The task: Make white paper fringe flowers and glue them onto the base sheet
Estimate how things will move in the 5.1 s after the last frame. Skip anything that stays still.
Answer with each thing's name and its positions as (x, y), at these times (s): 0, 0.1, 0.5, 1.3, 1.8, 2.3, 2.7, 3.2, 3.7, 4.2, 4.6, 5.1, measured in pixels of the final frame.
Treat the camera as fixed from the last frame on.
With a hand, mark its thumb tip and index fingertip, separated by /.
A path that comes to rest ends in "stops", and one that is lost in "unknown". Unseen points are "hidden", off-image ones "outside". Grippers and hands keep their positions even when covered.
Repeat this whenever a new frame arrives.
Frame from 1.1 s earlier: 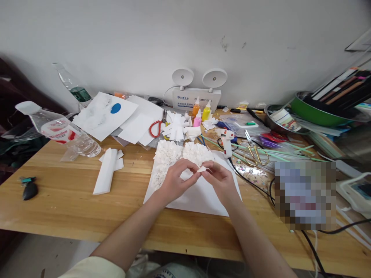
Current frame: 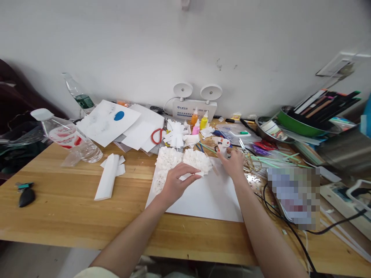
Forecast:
white hot glue gun: (223, 146) (223, 146) (233, 148) (224, 168) (222, 169) (222, 169) stops
small rolled white paper piece: (201, 174) (200, 174) (190, 164) stops
left hand: (200, 177)/(202, 174) (200, 176)/(201, 174) (189, 167)/(191, 164) stops
right hand: (219, 152)/(226, 150) (218, 151)/(224, 152) (229, 152)/(229, 159) (217, 180)/(218, 187) (215, 183)/(218, 188) stops

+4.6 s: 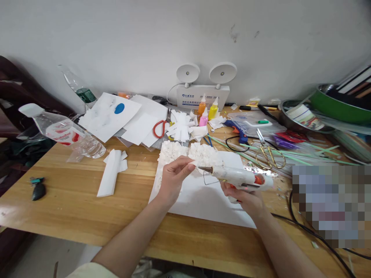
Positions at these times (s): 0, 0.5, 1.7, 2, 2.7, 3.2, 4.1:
white hot glue gun: (239, 178) (240, 177) (242, 177) (242, 177) (242, 176) (242, 176) (245, 158)
right hand: (225, 189)/(230, 194) (228, 188)/(230, 192) (228, 186)/(229, 192) (228, 186)/(229, 192) (229, 186)/(228, 191) (229, 186)/(228, 190) (231, 162)/(230, 158)

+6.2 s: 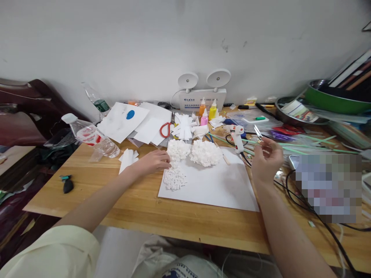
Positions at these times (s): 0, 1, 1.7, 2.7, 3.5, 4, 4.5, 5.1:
right hand: (259, 146)/(261, 138) (258, 145)/(257, 139) stops

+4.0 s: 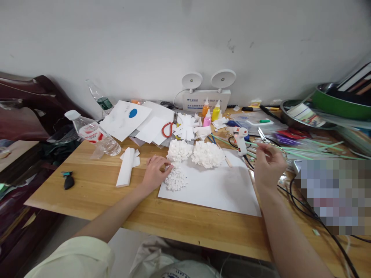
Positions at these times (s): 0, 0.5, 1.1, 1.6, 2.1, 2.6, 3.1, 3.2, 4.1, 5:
white fringed paper strip: hidden hidden hidden hidden hidden hidden hidden hidden (177, 121) (214, 178)
left hand: (172, 167)/(170, 166) (168, 168)/(169, 165) (171, 168)/(172, 164) (170, 166)/(173, 162) (168, 167)/(171, 163) (169, 168)/(172, 163) (176, 146)/(178, 147) (179, 135)/(181, 135) (177, 124)/(178, 117) (226, 189)/(224, 168)

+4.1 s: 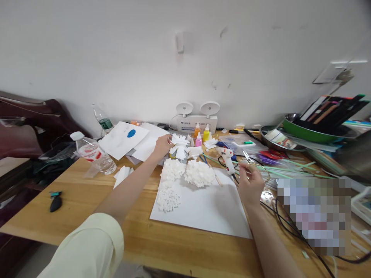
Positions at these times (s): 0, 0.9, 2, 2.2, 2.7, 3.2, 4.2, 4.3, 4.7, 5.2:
white fringed paper strip: (172, 142) (203, 197) (195, 195) (195, 194) (192, 193) (194, 194) stops
left hand: (172, 145)/(173, 139) (213, 207)/(211, 187) (197, 198)/(197, 202) (197, 199)/(196, 203) (195, 195)/(194, 203) (196, 195)/(198, 202) (194, 194)/(196, 199) (195, 193)/(197, 198) stops
right hand: (242, 168)/(239, 164) (213, 197)/(207, 204) (200, 193)/(200, 199) (197, 194)/(200, 199) (195, 193)/(197, 194) (198, 193)/(200, 197) stops

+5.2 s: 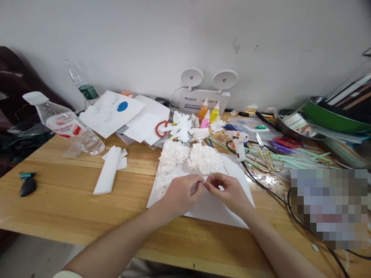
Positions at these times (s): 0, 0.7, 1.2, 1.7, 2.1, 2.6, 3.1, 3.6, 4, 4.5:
left hand: (201, 185)/(206, 187) (205, 184)/(210, 182) (205, 184)/(209, 185) (201, 180)/(203, 183) (202, 179)/(203, 183) (202, 180)/(204, 183) (202, 180)/(204, 184) (203, 181)/(207, 182) (204, 181)/(209, 181) (205, 182)/(212, 181)
right hand: (206, 183)/(207, 187) (208, 181)/(207, 182) (209, 179)/(208, 181) (208, 181)/(206, 180) (207, 181)/(206, 182) (208, 181)/(206, 183) (207, 183)/(204, 184) (207, 182)/(206, 178) (208, 181)/(208, 177) (209, 180)/(209, 174)

